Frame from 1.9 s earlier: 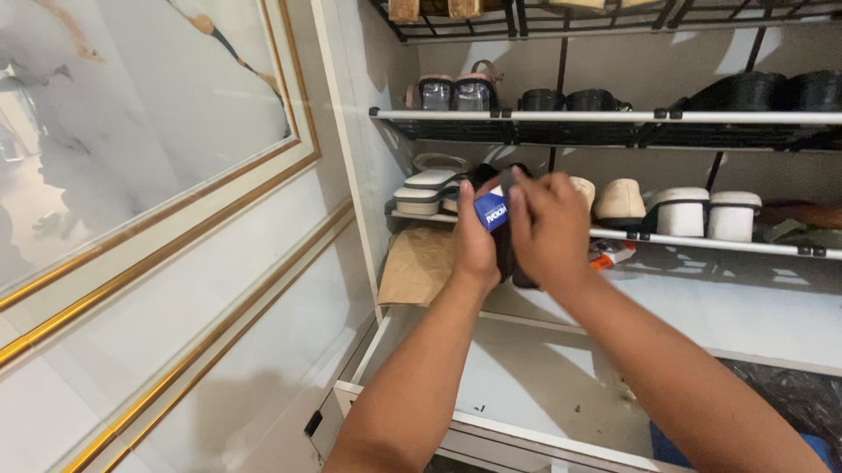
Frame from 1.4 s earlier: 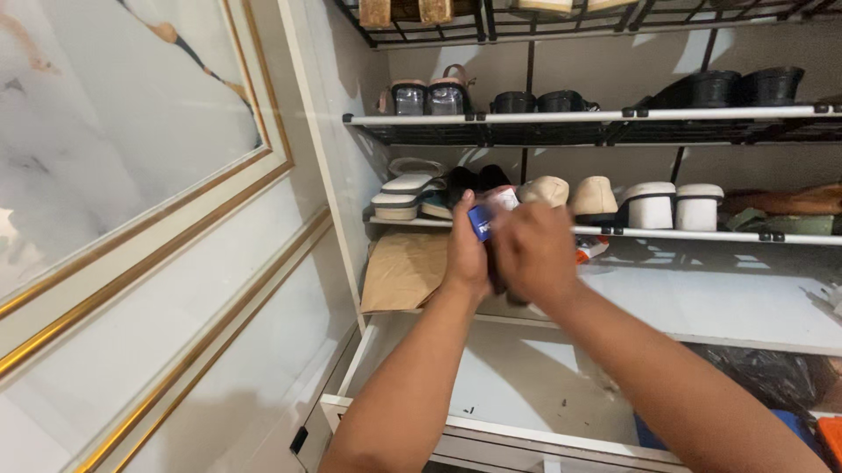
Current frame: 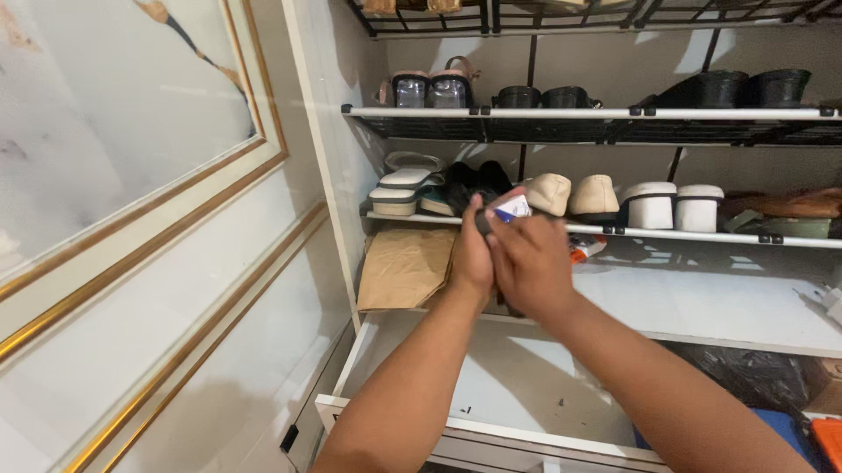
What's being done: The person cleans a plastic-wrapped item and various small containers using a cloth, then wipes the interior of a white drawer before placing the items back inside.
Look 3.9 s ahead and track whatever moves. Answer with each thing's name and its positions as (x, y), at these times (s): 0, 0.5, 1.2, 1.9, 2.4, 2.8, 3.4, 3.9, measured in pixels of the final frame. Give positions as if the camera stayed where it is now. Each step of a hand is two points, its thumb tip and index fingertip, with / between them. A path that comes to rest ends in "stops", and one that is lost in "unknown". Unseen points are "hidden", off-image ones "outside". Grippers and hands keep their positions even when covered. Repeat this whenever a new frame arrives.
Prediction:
small blue and white box: (510, 210) (507, 213) (509, 206) (487, 206) (492, 204) (485, 218) (484, 222) (492, 227)
dark gray cloth: (492, 247) (532, 236) (487, 234) (498, 253) (487, 229) (508, 272) (508, 245) (512, 254)
left hand: (474, 202)/(519, 195) (493, 201)/(504, 185) (451, 194)/(503, 199) (460, 189)/(490, 186) (463, 190)/(500, 191) (462, 194)/(497, 195) (457, 200)/(502, 201) (479, 201)/(512, 192)
right hand: (495, 240)/(492, 216) (544, 195)/(546, 187) (499, 226)/(498, 207) (490, 248)/(485, 224) (501, 240)/(491, 210) (508, 230)/(500, 201) (519, 215)/(508, 194) (519, 211)/(519, 191)

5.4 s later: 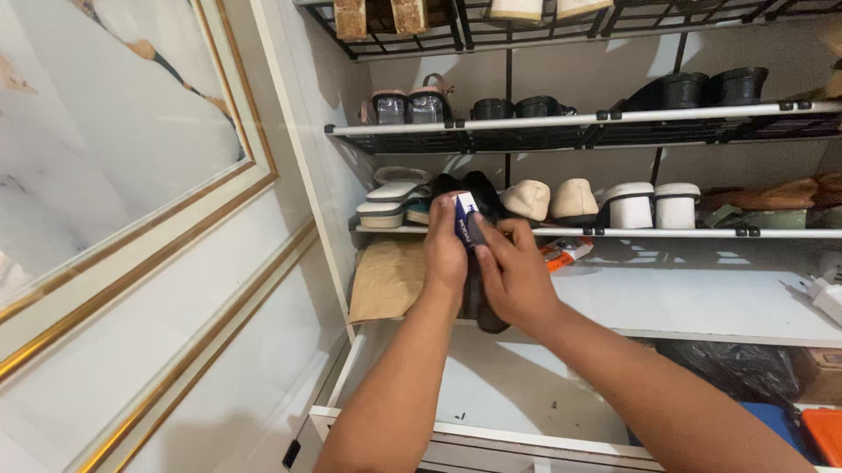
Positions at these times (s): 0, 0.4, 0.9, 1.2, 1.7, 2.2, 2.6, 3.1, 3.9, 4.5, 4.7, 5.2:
small blue and white box: (466, 218) (478, 226) (474, 218) (477, 227) (472, 214) (470, 221) (480, 220) (483, 225) (505, 234) (760, 323) (784, 330) outside
dark gray cloth: (483, 286) (494, 289) (499, 288) (502, 292) (481, 285) (485, 274) (500, 289) (493, 261) (555, 280) (833, 381) outside outside
left hand: (442, 197)/(464, 195) (460, 209)/(480, 207) (445, 203)/(472, 190) (455, 203)/(477, 208) (446, 202)/(471, 200) (456, 201)/(470, 203) (458, 199)/(491, 184) (470, 209)/(505, 204) (494, 230)/(506, 224) (746, 329)/(737, 303) (802, 362)/(785, 341) (770, 366)/(750, 346)
right hand: (481, 249)/(476, 216) (486, 241)/(480, 210) (500, 220)/(492, 224) (484, 247)/(483, 221) (479, 251)/(473, 219) (478, 247)/(473, 217) (486, 236)/(482, 206) (494, 238)/(500, 217) (508, 232)/(520, 208) (771, 303)/(785, 285) (832, 350)/outside (797, 376)/(837, 371)

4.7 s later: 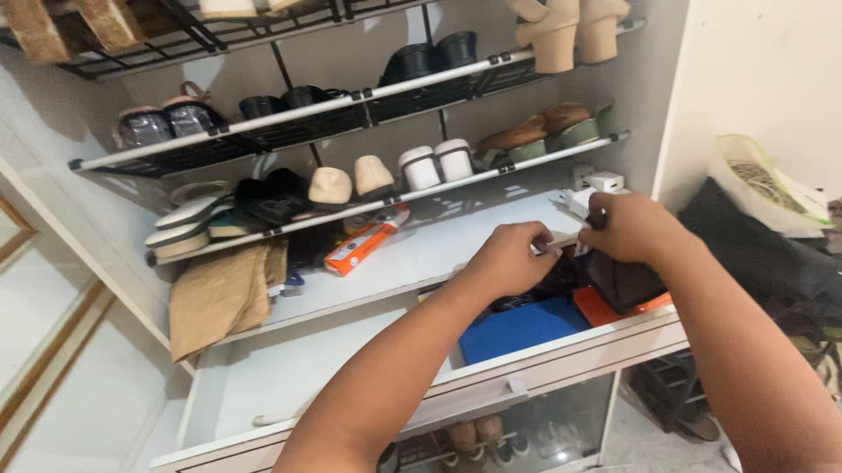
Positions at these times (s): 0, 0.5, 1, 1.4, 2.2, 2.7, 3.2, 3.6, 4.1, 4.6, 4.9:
small blue and white box: (549, 232) (589, 232) (625, 232) (596, 267) (588, 270) stops
dark gray cloth: (622, 276) (612, 290) (664, 266) (642, 290) (421, 282) (419, 278) (461, 253) (429, 273) (416, 283) (432, 284) (432, 280)
orange and white package: (366, 240) (366, 240) (366, 240) (366, 240) (363, 238) (356, 260) (405, 238) (390, 234) stops
clear plastic packet with yellow label: hidden hidden hidden hidden hidden hidden (320, 244) (320, 244) (339, 246) (363, 248) (367, 246)
left hand: (556, 253)/(548, 241) (541, 263)/(530, 253) (488, 269)/(478, 259) (494, 269)/(486, 259) (354, 266)/(337, 247) (357, 270)/(359, 249) (363, 269)/(352, 246) (363, 275)/(366, 253) (348, 268)/(340, 245) (353, 256)/(348, 257) (351, 267)/(354, 245)
right hand: (583, 236)/(595, 216) (571, 263)/(594, 250) (629, 234)/(646, 211) (597, 258)/(623, 251) (388, 245)/(384, 231) (381, 247)/(385, 237) (442, 214)/(447, 212) (382, 241)/(376, 236) (361, 267)/(367, 259) (391, 258)/(392, 250) (393, 252)/(396, 244)

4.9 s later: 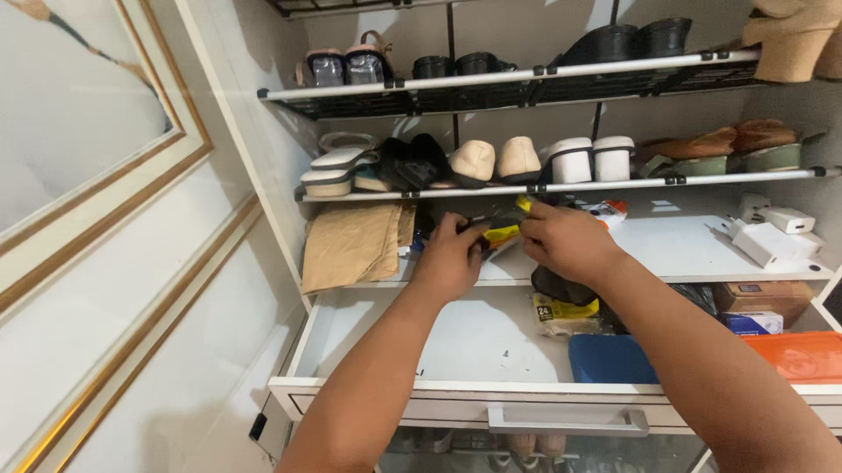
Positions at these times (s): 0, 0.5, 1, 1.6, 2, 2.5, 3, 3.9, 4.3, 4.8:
dark gray cloth: (562, 285) (556, 257) (516, 235) (445, 185) (445, 209) (464, 165) (402, 206) (387, 142) (396, 148) (396, 188)
clear plastic packet with yellow label: (499, 234) (502, 233) (480, 205) (469, 163) (467, 179) (450, 214) (411, 174) (389, 194) (397, 202) (382, 173)
left hand: (477, 251)/(485, 230) (482, 271)/(477, 235) (469, 217)/(469, 197) (432, 176)/(473, 169) (433, 187)/(480, 189) (430, 204)/(468, 196) (369, 186)/(425, 177) (345, 181)/(401, 162) (354, 181)/(414, 163) (368, 179)/(408, 172)
right hand: (526, 246)/(530, 239) (547, 202)/(546, 198) (539, 163)/(547, 157) (463, 207)/(451, 168) (448, 250)/(434, 207) (466, 191)/(468, 154) (407, 246)/(395, 210) (404, 166)/(404, 133) (413, 169)/(412, 127) (382, 226)/(396, 187)

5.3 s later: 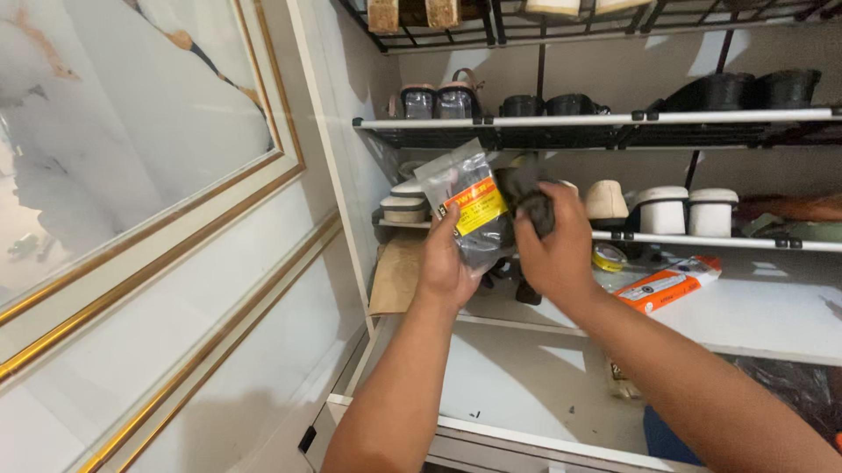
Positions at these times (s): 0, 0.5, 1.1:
dark gray cloth: (526, 194) (454, 185) (455, 215)
clear plastic packet with yellow label: (470, 208) (470, 188) (467, 188)
left hand: (452, 208)/(470, 193) (429, 198)/(484, 182) (408, 206)/(463, 174)
right hand: (516, 221)/(527, 195) (454, 234)/(448, 203) (468, 247)/(450, 208)

